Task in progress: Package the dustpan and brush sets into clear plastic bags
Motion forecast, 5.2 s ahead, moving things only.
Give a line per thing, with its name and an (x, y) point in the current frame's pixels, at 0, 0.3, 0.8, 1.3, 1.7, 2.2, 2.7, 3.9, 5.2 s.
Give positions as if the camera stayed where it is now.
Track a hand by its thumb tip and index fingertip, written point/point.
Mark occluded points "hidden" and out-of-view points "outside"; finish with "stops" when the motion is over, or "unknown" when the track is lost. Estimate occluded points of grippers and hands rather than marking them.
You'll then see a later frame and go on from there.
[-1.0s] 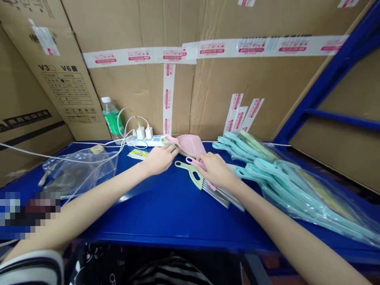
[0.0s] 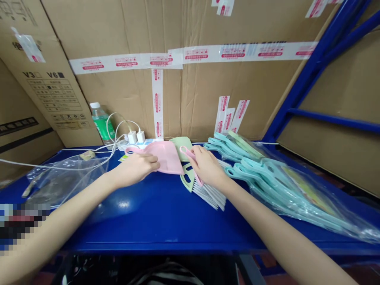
pink dustpan: (163, 158) (147, 182) (153, 213) (153, 209) (154, 210) (154, 210) (155, 209) (154, 208) (151, 211)
pink brush with white bristles: (200, 174) (197, 182) (173, 192) (164, 204) (161, 206) (158, 206) (158, 204) (157, 203) (153, 205)
left hand: (154, 167)/(151, 174) (135, 197)/(128, 208) (136, 225)/(126, 234) (123, 177)/(111, 191) (131, 187)/(121, 196) (138, 190)/(125, 197) (137, 192)/(129, 197) (137, 193)/(125, 199) (135, 198)/(122, 202)
right hand: (189, 155)/(188, 158) (181, 164)/(179, 167) (152, 182)/(151, 182) (137, 193)/(140, 194) (136, 195)/(133, 188) (141, 217)/(134, 188) (141, 216)/(137, 186) (141, 216)/(136, 187) (180, 172)/(179, 170)

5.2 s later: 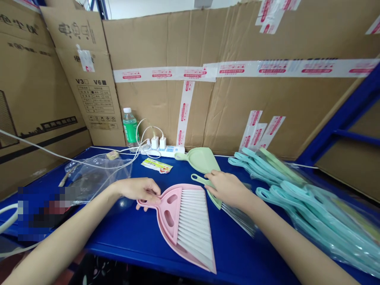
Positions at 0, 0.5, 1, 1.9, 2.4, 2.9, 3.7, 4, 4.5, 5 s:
pink dustpan: (180, 223) (180, 220) (186, 217) (195, 219) stops
pink brush with white bristles: (181, 217) (182, 214) (187, 211) (195, 213) stops
green brush with grey bristles: (224, 203) (226, 202) (229, 202) (243, 202) (245, 203) (248, 205) stops
yellow-green paper label: (157, 166) (157, 166) (157, 166) (157, 166) (156, 165) (178, 173) (207, 207) (208, 204) (210, 203) (218, 202)
left hand: (164, 205)/(150, 208) (166, 202)/(152, 205) (169, 197)/(156, 203) (168, 179)/(165, 189) (164, 178)/(167, 174) (172, 187)/(181, 179) (189, 240)/(203, 235) (191, 237)/(204, 226) (195, 243)/(202, 222) (187, 221)/(191, 209)
right hand: (207, 184)/(204, 182) (224, 187)/(209, 181) (221, 191)/(212, 184) (235, 187)/(222, 183) (235, 183)/(222, 181) (226, 179)/(222, 176) (203, 190)/(199, 182) (202, 192)/(198, 181) (208, 185)/(199, 178) (221, 180)/(216, 183)

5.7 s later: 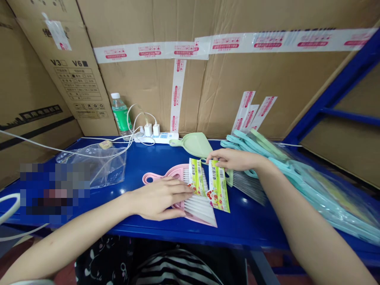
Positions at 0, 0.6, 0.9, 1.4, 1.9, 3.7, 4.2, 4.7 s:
pink dustpan: (187, 194) (187, 194) (187, 194) (187, 194) (187, 194) (187, 194) (178, 197) (182, 190)
pink brush with white bristles: (186, 185) (186, 185) (186, 185) (186, 185) (186, 185) (186, 185) (177, 192) (183, 185)
yellow-green paper label: (218, 186) (207, 189) (204, 182) (198, 182) (197, 190) (191, 192) (191, 190) (195, 184)
yellow-green paper label: (197, 177) (147, 159) (146, 158) (145, 155) stops
clear plastic bag: (93, 166) (93, 166) (93, 166) (93, 166) (93, 166) hidden hidden (114, 168)
left hand: (188, 216)/(198, 199) (165, 171)/(161, 168) (164, 169)/(163, 160) (162, 164)/(162, 157) (170, 191)/(175, 176) unknown
right hand: (215, 165)/(205, 167) (198, 168)/(191, 165) (197, 162)/(192, 158) (193, 163)/(192, 158) (197, 169)/(188, 166) (187, 173)/(181, 161) (191, 163)/(191, 171) (199, 158)/(199, 165)

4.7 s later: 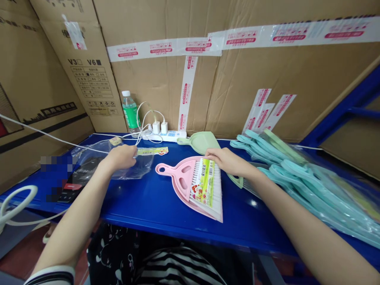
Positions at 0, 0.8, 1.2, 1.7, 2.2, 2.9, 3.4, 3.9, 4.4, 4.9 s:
pink dustpan: (193, 186) (189, 185) (187, 185) (184, 182) (184, 183) (186, 175) (182, 184) (183, 181) (179, 184) (172, 183)
pink brush with white bristles: (194, 181) (191, 180) (188, 180) (185, 177) (184, 178) (187, 171) (183, 179) (184, 177) (180, 180) (173, 179)
yellow-green paper label: (203, 182) (199, 181) (197, 181) (195, 178) (194, 179) (196, 174) (193, 181) (194, 178) (189, 183) (181, 182)
clear plastic bag: (123, 162) (144, 171) (145, 173) (149, 170) (147, 169) (153, 169) (156, 173) (154, 174) (159, 176) (162, 178)
left hand: (131, 159)/(135, 158) (155, 162)/(152, 166) (160, 164)/(156, 168) (162, 157)/(161, 161) (147, 159)/(143, 153) (142, 155)/(152, 147) (145, 157)/(155, 153) (152, 158)/(155, 154) (151, 160)/(154, 157) (145, 155)/(151, 155)
right hand: (207, 156)/(208, 164) (205, 157)/(206, 163) (203, 157)/(205, 163) (202, 156)/(204, 162) (202, 157)/(203, 162) (207, 154)/(208, 159) (200, 158)/(203, 164) (201, 156)/(203, 161) (193, 162)/(193, 166) (196, 165)/(192, 171)

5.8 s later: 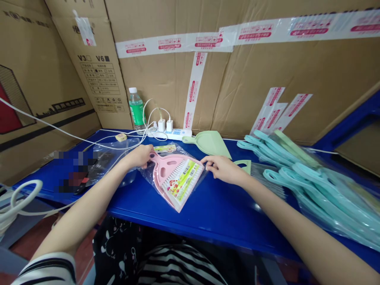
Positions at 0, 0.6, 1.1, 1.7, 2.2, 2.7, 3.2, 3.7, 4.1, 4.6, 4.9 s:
pink dustpan: (174, 177) (176, 178) (177, 175) (173, 171) (178, 171) (179, 175) (181, 174) (184, 174) stops
pink brush with white bristles: (175, 173) (177, 174) (178, 171) (174, 168) (179, 169) (179, 173) (181, 173) (184, 172) stops
yellow-green paper label: (183, 179) (185, 181) (187, 176) (181, 175) (183, 178) (182, 185) (182, 184) (185, 184) (187, 186) (185, 184) (184, 185)
clear plastic bag: (173, 175) (177, 176) (175, 174) (177, 177) (181, 178) (180, 183) (180, 185) (183, 190) stops
left hand: (145, 157)/(153, 158) (150, 154)/(151, 161) (149, 154)/(149, 163) (148, 148)/(149, 152) (162, 151)/(163, 152) (171, 157)/(175, 152) (174, 160)/(179, 154) (177, 190)/(185, 158) (169, 209)/(199, 184) (153, 196)/(184, 166) (151, 195)/(183, 165)
right hand: (208, 169)/(198, 169) (216, 167)/(203, 165) (202, 177)/(201, 183) (208, 188)/(208, 196) (202, 200)/(205, 209) (196, 214)/(198, 222) (192, 220)/(186, 217) (209, 211)/(201, 181) (212, 209)/(205, 182) (213, 212)/(206, 183) (216, 212)/(205, 181)

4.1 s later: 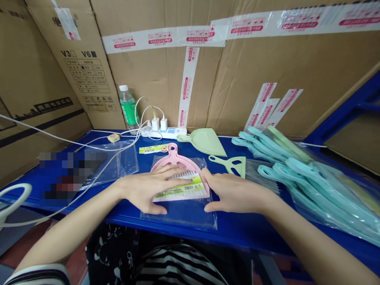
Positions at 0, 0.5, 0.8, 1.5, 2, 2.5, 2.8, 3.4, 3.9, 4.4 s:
left hand: (163, 212)/(194, 184) (146, 199)/(178, 167) (145, 198)/(177, 166) (155, 190)/(181, 175) (163, 183)/(180, 182) (173, 186)/(169, 192) (171, 187)/(168, 192) (169, 186)/(166, 193) (168, 187)/(167, 192) (158, 194)/(160, 198)
right hand: (208, 210)/(201, 182) (209, 212)/(201, 183) (212, 212)/(200, 181) (205, 203)/(195, 182) (206, 193)/(201, 193) (200, 192)/(201, 196) (201, 189)/(200, 195) (199, 194)/(199, 195) (196, 193)/(193, 197) (200, 197)/(199, 202)

